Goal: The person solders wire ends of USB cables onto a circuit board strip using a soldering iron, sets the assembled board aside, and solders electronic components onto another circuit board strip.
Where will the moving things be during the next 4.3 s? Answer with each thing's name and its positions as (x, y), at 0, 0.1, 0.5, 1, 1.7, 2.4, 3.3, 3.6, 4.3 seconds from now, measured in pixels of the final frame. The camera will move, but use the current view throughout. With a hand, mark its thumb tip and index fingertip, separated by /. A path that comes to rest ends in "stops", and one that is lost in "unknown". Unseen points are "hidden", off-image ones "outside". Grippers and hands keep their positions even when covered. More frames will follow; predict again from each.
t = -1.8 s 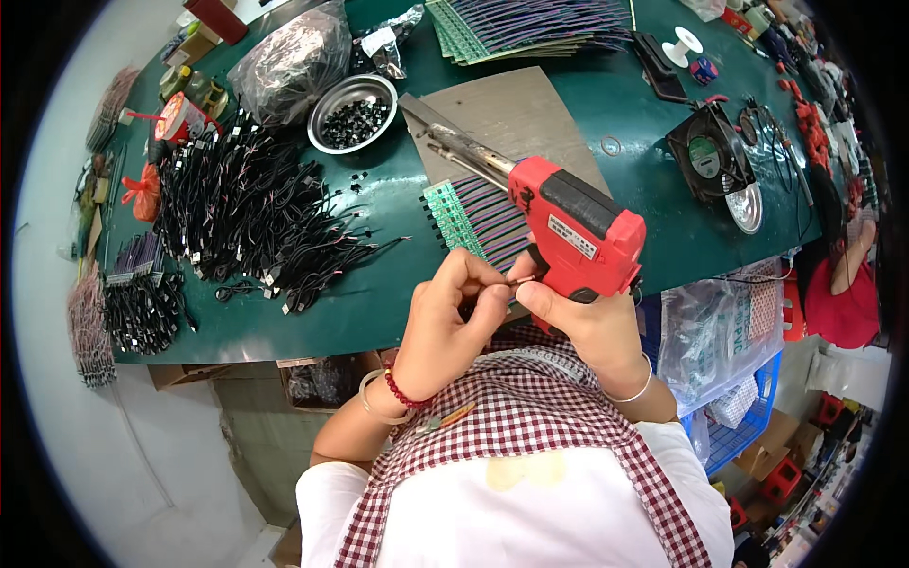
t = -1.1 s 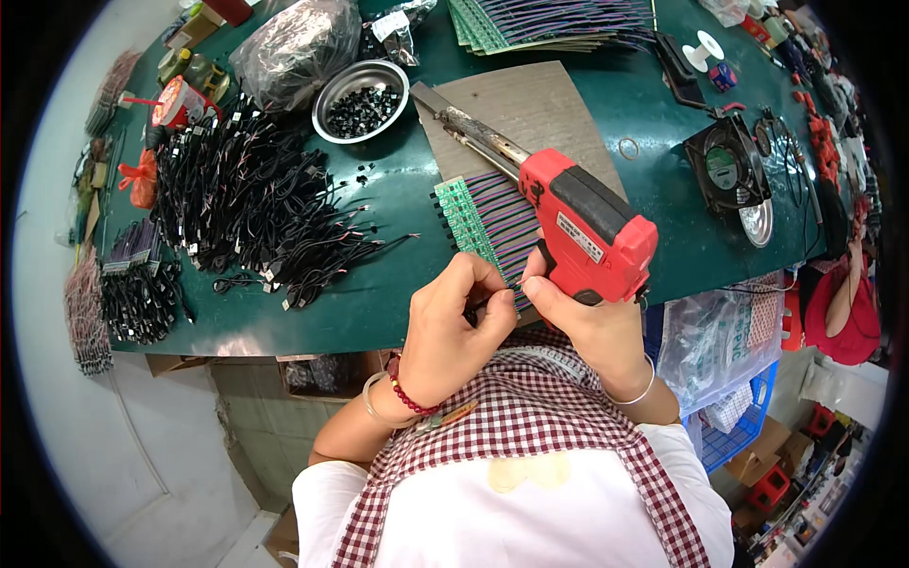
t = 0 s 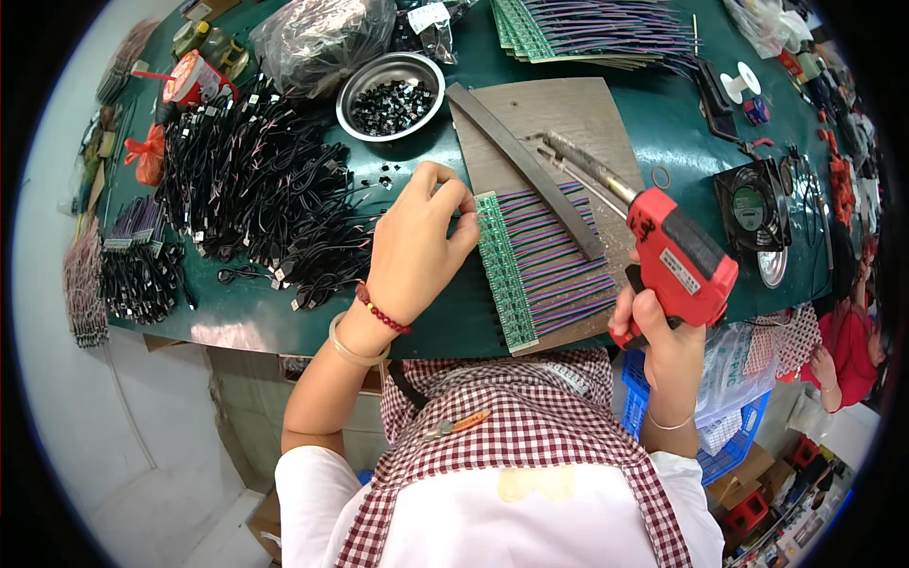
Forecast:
red soldering gun: (670, 247) (653, 264) (615, 276) (630, 285) (615, 292) (679, 281) (617, 236) (619, 251) (610, 223)
black USB cable: (456, 220) (459, 212) (478, 198) hidden hidden (418, 206) stops
black USB cable: hidden hidden hidden hidden hidden (327, 240) (488, 322) (490, 324) (480, 304)
left hand: (463, 216)/(459, 210) (464, 206)/(458, 201) (469, 205)/(463, 200) (470, 206)/(464, 201) (469, 204)/(467, 197) (327, 246)/(324, 226) (514, 312)/(504, 313) (528, 321)/(521, 316) (508, 292)/(505, 287)
right hand: (637, 295)/(635, 254) (626, 304)/(627, 275) (587, 324)/(598, 308) (591, 332)/(601, 313) (583, 335)/(593, 320) (642, 314)/(646, 285) (553, 302)/(555, 279) (555, 318)/(557, 300) (550, 289)/(555, 271)

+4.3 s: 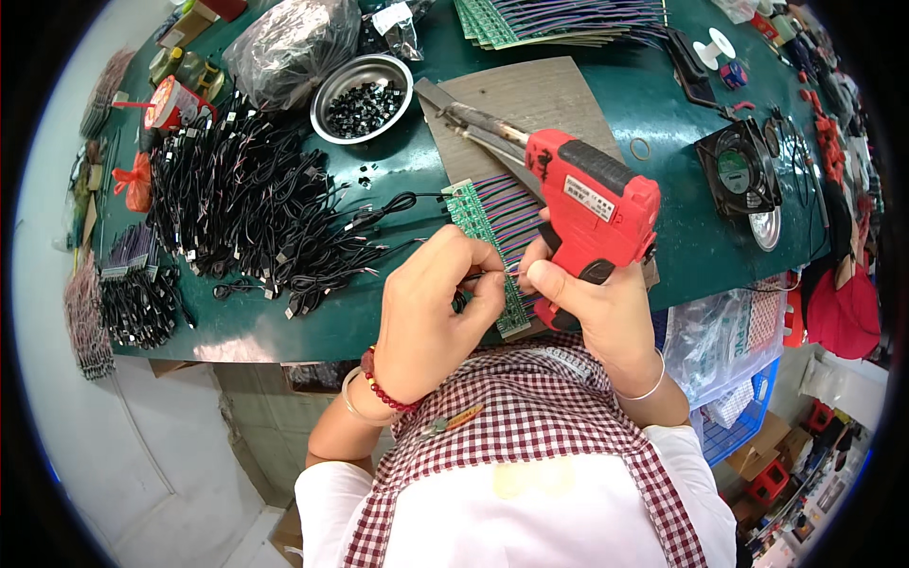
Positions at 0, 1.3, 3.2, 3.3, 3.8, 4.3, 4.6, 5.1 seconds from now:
red soldering gun: (585, 199) (611, 279) (608, 282) (615, 280) (643, 277) (659, 263) (653, 278) (638, 280)
black USB cable: (463, 294) (453, 196) hidden hidden (388, 209) stops
black USB cable: hidden hidden hidden hidden hidden (367, 262) (435, 224) (443, 239)
left hand: (489, 279)/(485, 274) (450, 204)/(445, 198) (451, 206)/(449, 200) (450, 205)/(448, 201) (377, 237)/(373, 223) (384, 255)/(381, 248) (450, 218)/(447, 215) (452, 226)/(441, 229)
right hand: (531, 271)/(535, 254) (580, 322)/(587, 303) (581, 323)/(590, 301) (586, 323)/(594, 302) (612, 311)/(614, 285) (628, 299)/(625, 268) (625, 313)/(624, 282) (611, 317)/(611, 290)

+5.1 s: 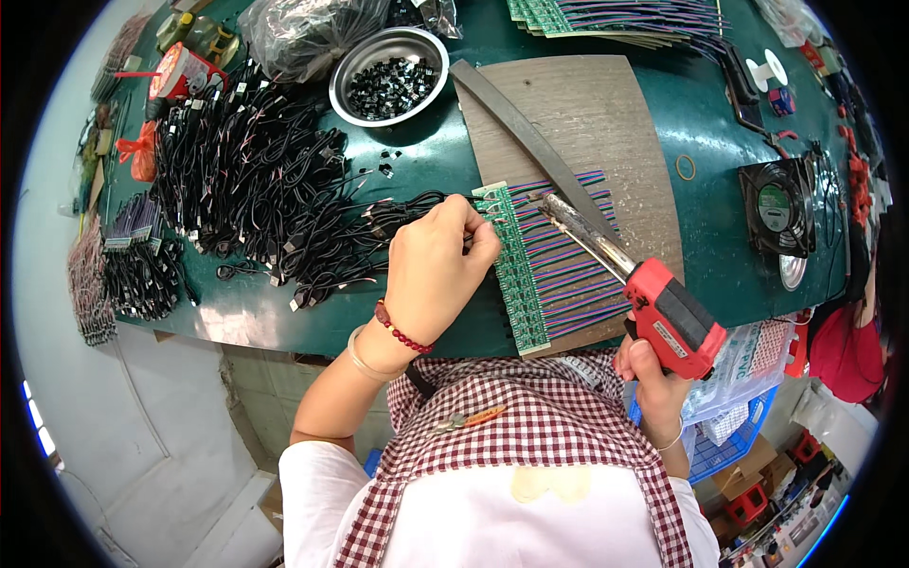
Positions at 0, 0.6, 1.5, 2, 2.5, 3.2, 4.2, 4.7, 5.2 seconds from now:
red soldering gun: (665, 308) (635, 316) (647, 324) (635, 328) (640, 333) (652, 329) (695, 319) (680, 309) (633, 298)
black USB cable: (467, 240) (474, 232) (390, 259) (387, 247) (387, 243) (386, 243) (406, 240) stops
black USB cable: hidden hidden hidden hidden hidden hidden (338, 268) (447, 280) (514, 338)
left hand: (478, 226)/(466, 228) (477, 227)/(465, 234) (478, 222)/(468, 222) (484, 219)/(477, 218) (487, 218)/(481, 218) (492, 220)/(483, 218) (332, 267)/(329, 268) (479, 267)/(469, 265) (550, 328)/(542, 324)
right hand: (633, 343)/(635, 312) (600, 355)/(608, 334) (607, 362)/(616, 341) (599, 366)/(608, 347) (597, 368)/(611, 345) (609, 362)/(620, 343) (654, 347)/(659, 311) (616, 351)/(634, 304) (565, 341)/(590, 300)

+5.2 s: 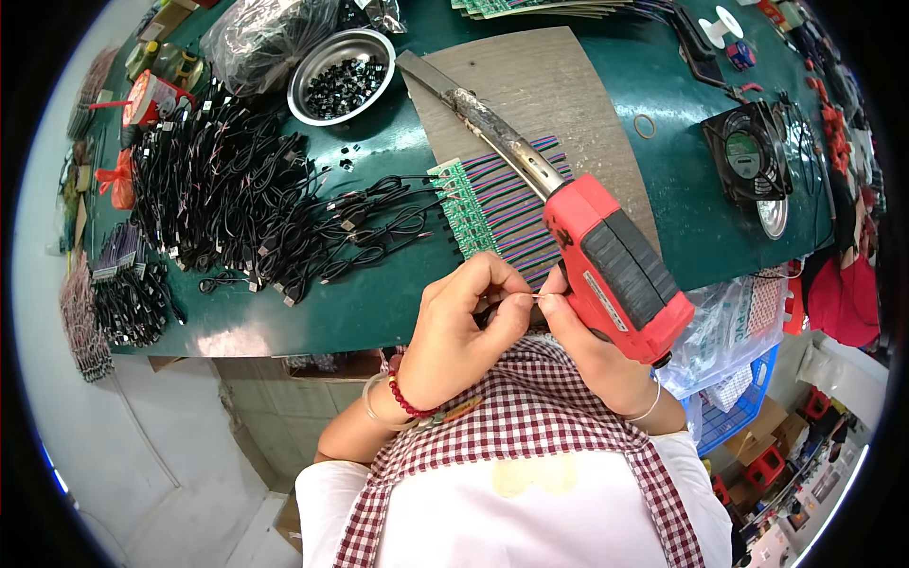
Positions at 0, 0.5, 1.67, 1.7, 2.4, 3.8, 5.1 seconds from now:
red soldering gun: (604, 256) (622, 239) (580, 224) (582, 219) (623, 210) (623, 300) (612, 309)
black USB cable: (486, 311) (490, 324) (517, 303) (523, 304) (452, 265) (451, 206) (461, 210)
left hand: (521, 297)/(512, 294) (524, 319)/(514, 312) (507, 306)/(502, 302) (508, 307)/(505, 303) (473, 266)/(468, 257) (446, 210)/(440, 205) (447, 212)/(443, 205)
right hand: (539, 309)/(559, 264) (549, 302)/(551, 277) (536, 288)/(538, 263) (537, 286)/(538, 261) (570, 269)/(573, 240) (586, 340)/(596, 301) (577, 347)/(589, 310)

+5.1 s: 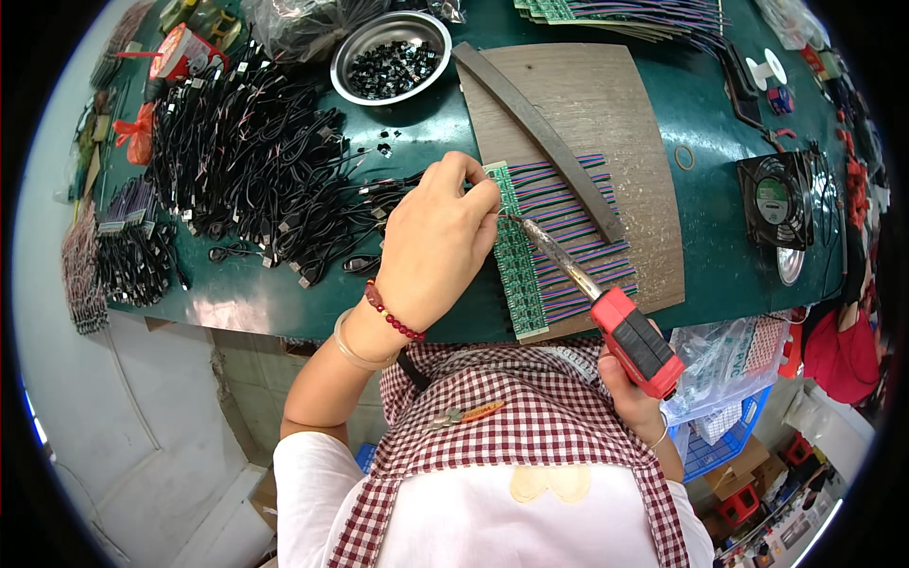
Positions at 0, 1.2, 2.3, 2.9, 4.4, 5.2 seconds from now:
red soldering gun: (629, 332) (696, 316) (668, 321) (640, 329) (639, 340) (630, 343)
black USB cable: (498, 214) (424, 223) hidden hidden hidden hidden
black USB cable: (364, 264) (389, 270) (480, 236) (497, 224) (508, 225) (485, 221)
left hand: (485, 214)/(482, 207) (377, 287)/(381, 264) (484, 226)/(478, 228) (486, 227)/(477, 230) (492, 221)/(487, 216) (495, 220)/(493, 216)
right hand: (591, 365)/(607, 331) (656, 341)/(658, 305) (635, 352)/(633, 323) (602, 365)/(607, 344) (597, 376)/(607, 354) (593, 376)/(604, 350)

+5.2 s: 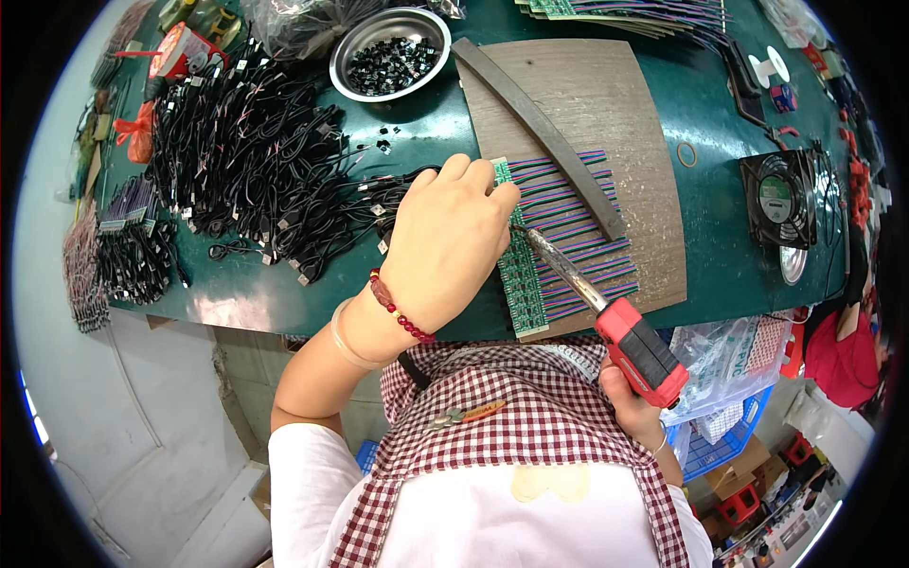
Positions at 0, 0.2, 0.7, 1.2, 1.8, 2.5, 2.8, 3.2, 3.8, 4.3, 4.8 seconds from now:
red soldering gun: (632, 342) (646, 344) (680, 329) (714, 314) (692, 303) (656, 334) (644, 341) (636, 350) (640, 354) (645, 359) (684, 339)
black USB cable: (485, 217) (479, 217) (464, 214) (406, 214) (406, 214) (406, 214) (406, 214) (406, 214) (406, 214) (406, 214) hidden
black USB cable: hidden hidden hidden (321, 225) (443, 263) (478, 247) (483, 243) (500, 237) (503, 236) (505, 238) (478, 240)
left hand: (496, 217)/(494, 213) (495, 216)/(493, 212) (467, 226)/(460, 209) (356, 261)/(349, 255) (471, 246)/(468, 243) (484, 238)/(483, 237) (486, 237)/(483, 237) (489, 236)/(484, 238) (491, 235)/(486, 234) (492, 237)/(490, 235) (457, 243)/(450, 222)
right hand: (594, 376)/(605, 348) (600, 376)/(612, 349) (637, 355)/(639, 330) (676, 338)/(675, 302) (646, 340)/(648, 298) (620, 364)/(623, 344) (602, 376)/(609, 357) (597, 379)/(609, 356) (599, 385)/(610, 361) (598, 390)/(610, 365) (640, 364)/(650, 327)

